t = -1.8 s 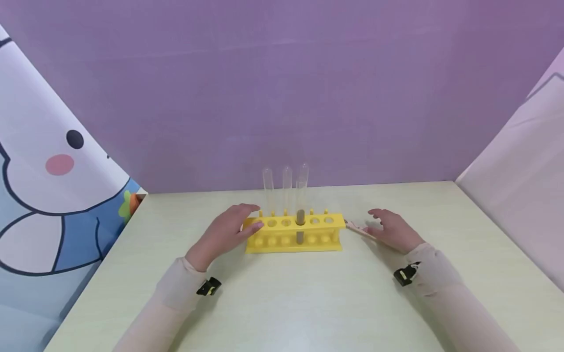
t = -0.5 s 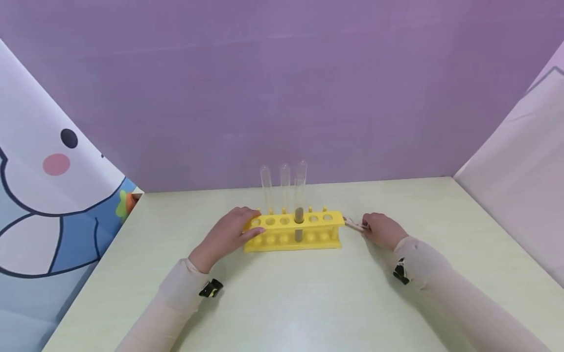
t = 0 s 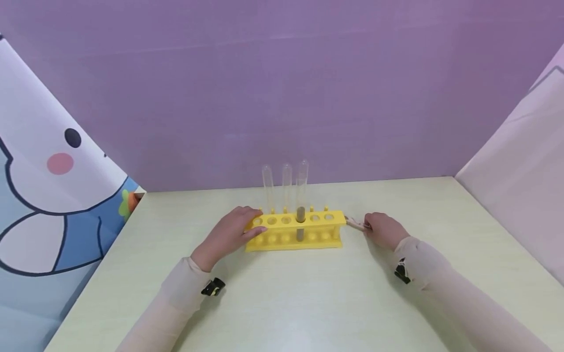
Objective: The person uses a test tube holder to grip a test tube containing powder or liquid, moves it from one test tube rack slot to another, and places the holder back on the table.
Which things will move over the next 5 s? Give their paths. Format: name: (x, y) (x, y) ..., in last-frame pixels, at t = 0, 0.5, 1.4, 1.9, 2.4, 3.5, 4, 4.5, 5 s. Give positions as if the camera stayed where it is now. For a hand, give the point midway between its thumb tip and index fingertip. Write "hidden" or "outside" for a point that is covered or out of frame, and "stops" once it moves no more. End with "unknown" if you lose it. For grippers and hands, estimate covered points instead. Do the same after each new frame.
wooden test tube holder: (360, 226) (360, 226) (361, 221) (365, 212) (367, 201) (356, 188) (342, 180) (331, 176) (324, 174)
right hand: (364, 232) (364, 231) (366, 227) (370, 218) (374, 208) (364, 199) (353, 193) (344, 188) (338, 187)

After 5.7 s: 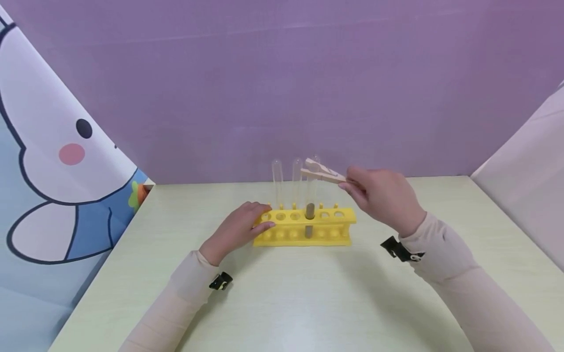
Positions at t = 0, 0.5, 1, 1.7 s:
wooden test tube holder: (331, 176) (330, 178) (329, 181) (327, 192)
right hand: (347, 190) (347, 192) (344, 194) (344, 202)

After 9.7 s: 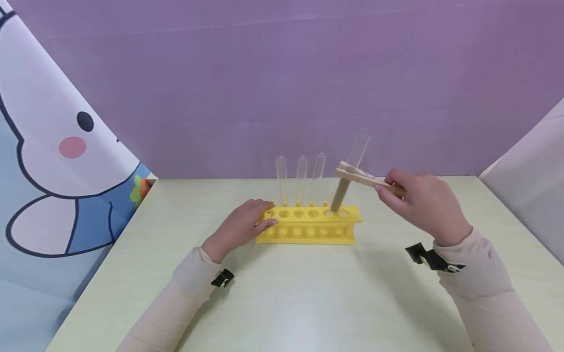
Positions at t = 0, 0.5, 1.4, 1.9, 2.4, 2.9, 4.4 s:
wooden test tube holder: hidden (372, 179) (372, 187) (369, 191) (366, 198) (365, 201) (363, 208)
glass test tube with gray powder: hidden (354, 174) (356, 180) (352, 186) (349, 195) (348, 198) (346, 203)

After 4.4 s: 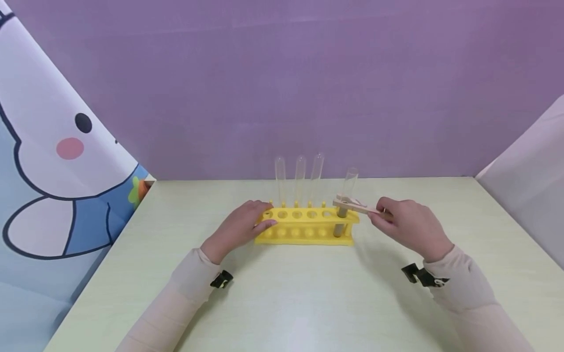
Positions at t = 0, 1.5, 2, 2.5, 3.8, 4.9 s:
wooden test tube holder: (360, 208) (360, 208) (359, 208) (359, 209) hidden (365, 182)

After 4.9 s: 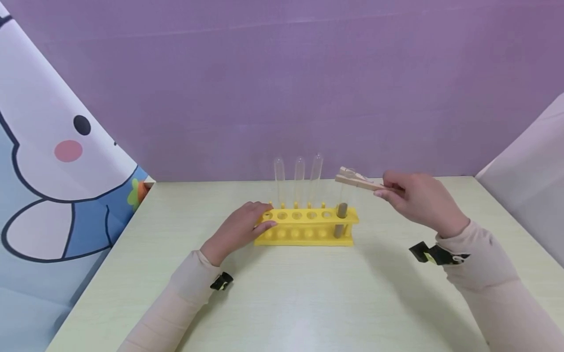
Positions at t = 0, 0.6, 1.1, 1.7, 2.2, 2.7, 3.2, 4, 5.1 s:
wooden test tube holder: (365, 183) (366, 176) (369, 173) (381, 171) (392, 175) (391, 186) (391, 193) (387, 208) (379, 230)
right hand: (385, 197) (385, 191) (387, 187) (398, 187) (411, 192) (409, 200) (405, 207) (398, 223) (387, 244)

